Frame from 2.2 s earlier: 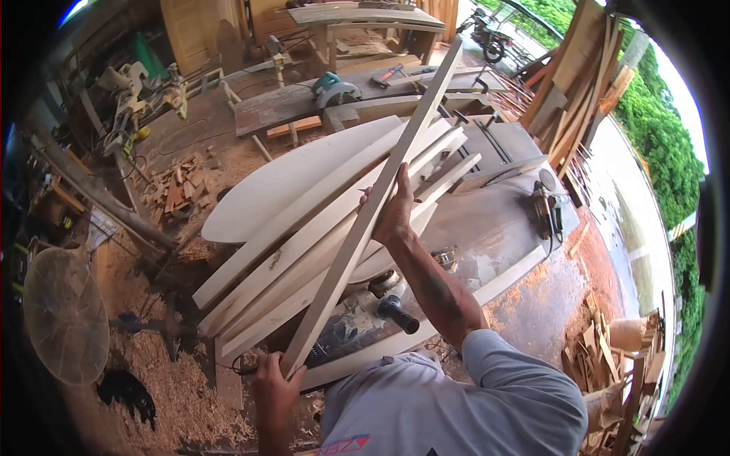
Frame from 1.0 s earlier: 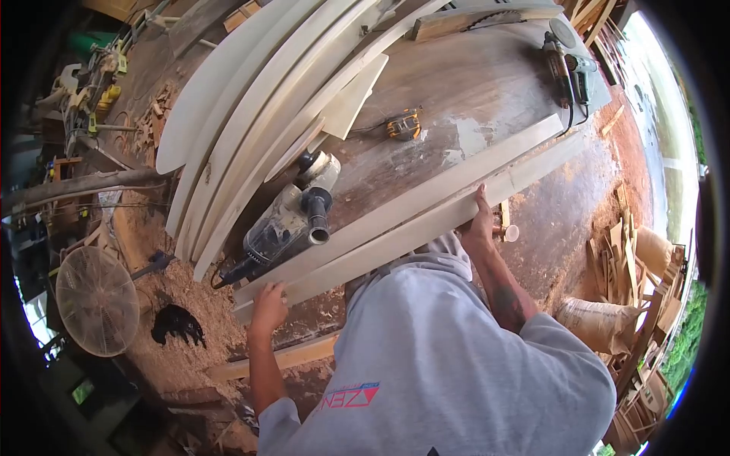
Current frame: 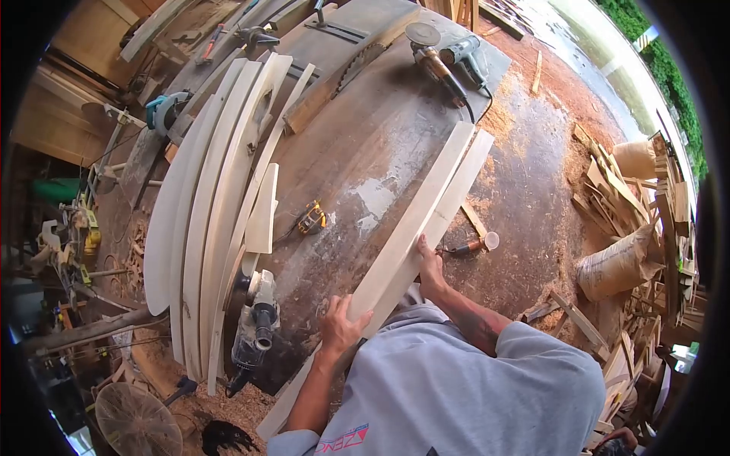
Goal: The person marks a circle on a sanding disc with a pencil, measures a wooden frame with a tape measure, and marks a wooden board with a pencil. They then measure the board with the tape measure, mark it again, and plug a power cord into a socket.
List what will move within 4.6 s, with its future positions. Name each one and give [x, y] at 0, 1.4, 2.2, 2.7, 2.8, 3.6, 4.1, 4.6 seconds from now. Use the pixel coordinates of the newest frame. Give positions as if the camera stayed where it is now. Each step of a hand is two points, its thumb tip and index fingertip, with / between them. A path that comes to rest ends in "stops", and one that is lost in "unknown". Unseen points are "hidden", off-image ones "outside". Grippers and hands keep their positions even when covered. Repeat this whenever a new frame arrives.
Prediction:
long pale wooden plank: [417, 258] [227, 455] outside outside outside [161, 455] [155, 452] [147, 445]
long pale wooden plank: [394, 253] outside outside outside outside [160, 455] [155, 451] [146, 444]
yellow pencil: hidden outside outside outside outside hidden hidden [157, 455]
left hand: [369, 312]/[350, 295] outside outside outside outside outside outside outside/[170, 455]
right hand: [421, 232]/[409, 245] outside outside outside outside outside outside outside/[155, 451]

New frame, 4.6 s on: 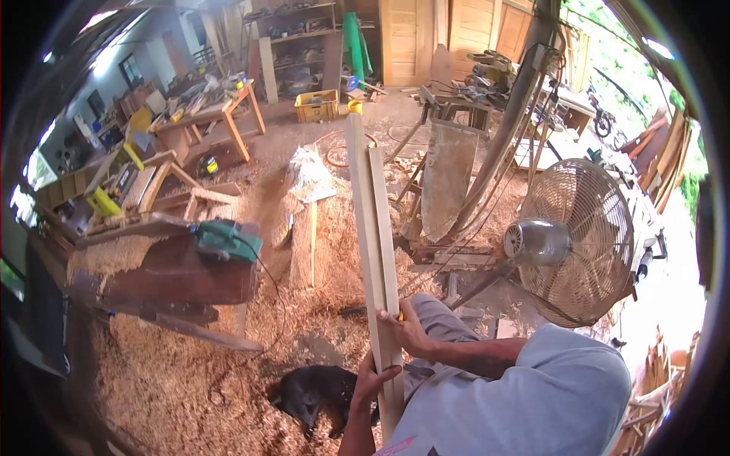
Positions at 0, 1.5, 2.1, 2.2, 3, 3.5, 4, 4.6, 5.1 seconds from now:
long pale wooden plank: [389, 279] [364, 69] [414, 52] [424, 52] [439, 55] [473, 64] [468, 49] [470, 42] [458, 39]
long pale wooden plank: [372, 274] [360, 67] [411, 49] [423, 50] [442, 56] [476, 65] [470, 50] [470, 43] [458, 40]
yellow pencil: [400, 317] [364, 68] [402, 51] [410, 49] [431, 51] hidden hidden hidden hidden
left hand: [399, 365]/[391, 345] [346, 88]/[350, 95] [380, 67]/[380, 74] [392, 61]/[390, 68] [439, 53]/[447, 59] [468, 57]/[479, 65] [474, 55]/[479, 62] [525, 99]/[522, 101] [501, 109]/[508, 114]
right hand: [380, 309]/[388, 307] [357, 63]/[355, 67] [397, 44]/[401, 51] [405, 42]/[410, 49] [438, 52]/[440, 57] [452, 53]/[457, 63] [454, 28]/[455, 34] [469, 29]/[464, 32] [453, 19]/[448, 21]

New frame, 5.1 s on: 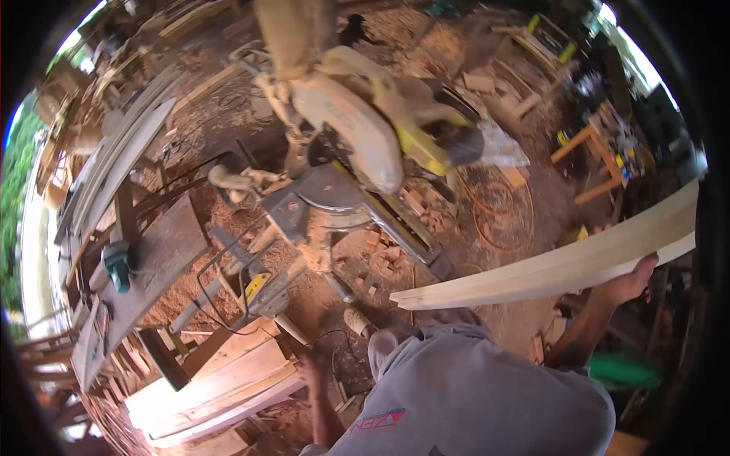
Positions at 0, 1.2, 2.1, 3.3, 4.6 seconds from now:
long pale wooden plank: [570, 277] [615, 136] [463, 50] [359, 16] [349, 13]
long pale wooden plank: [568, 262] [611, 132] [458, 51] [356, 19] [346, 16]
left hand: [322, 355]/[300, 353] [498, 165]/[490, 169] outside outside outside
right hand: [652, 262]/[637, 218] [626, 136]/[622, 130] [474, 60]/[471, 64] [371, 19]/[368, 24] [366, 17]/[363, 23]

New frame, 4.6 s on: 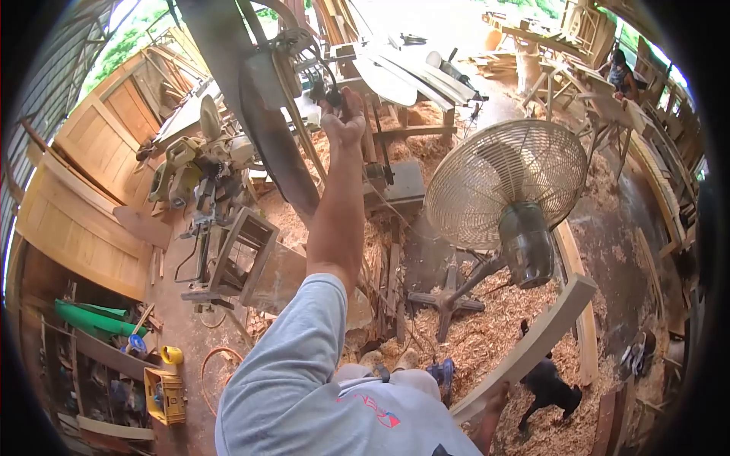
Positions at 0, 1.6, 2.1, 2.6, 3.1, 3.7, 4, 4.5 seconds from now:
long pale wooden plank: [530, 357] [531, 377] [543, 389] [558, 364] [551, 362] [551, 341] [553, 331] [541, 333]
long pale wooden plank: [525, 349] [526, 367] [540, 382] [551, 355] [546, 353] [544, 334] [546, 324] [534, 325]
black power cord plug: [333, 98] [321, 67] [323, 67] [326, 66] [329, 65] [328, 59] [333, 56] [314, 65]
left hand: [319, 96]/[332, 92] [296, 67]/[318, 52] [319, 75]/[324, 69] [312, 47]/[315, 44] [296, 52]/[313, 50] [307, 51]/[317, 53] [313, 50]/[321, 53] [329, 60]/[313, 52]
right hand: [504, 382]/[501, 377] [500, 393]/[499, 387] [521, 403]/[520, 396] [532, 383]/[528, 373] [527, 382]/[524, 372] [524, 368]/[518, 360] [525, 359]/[518, 351] [519, 354]/[518, 348]

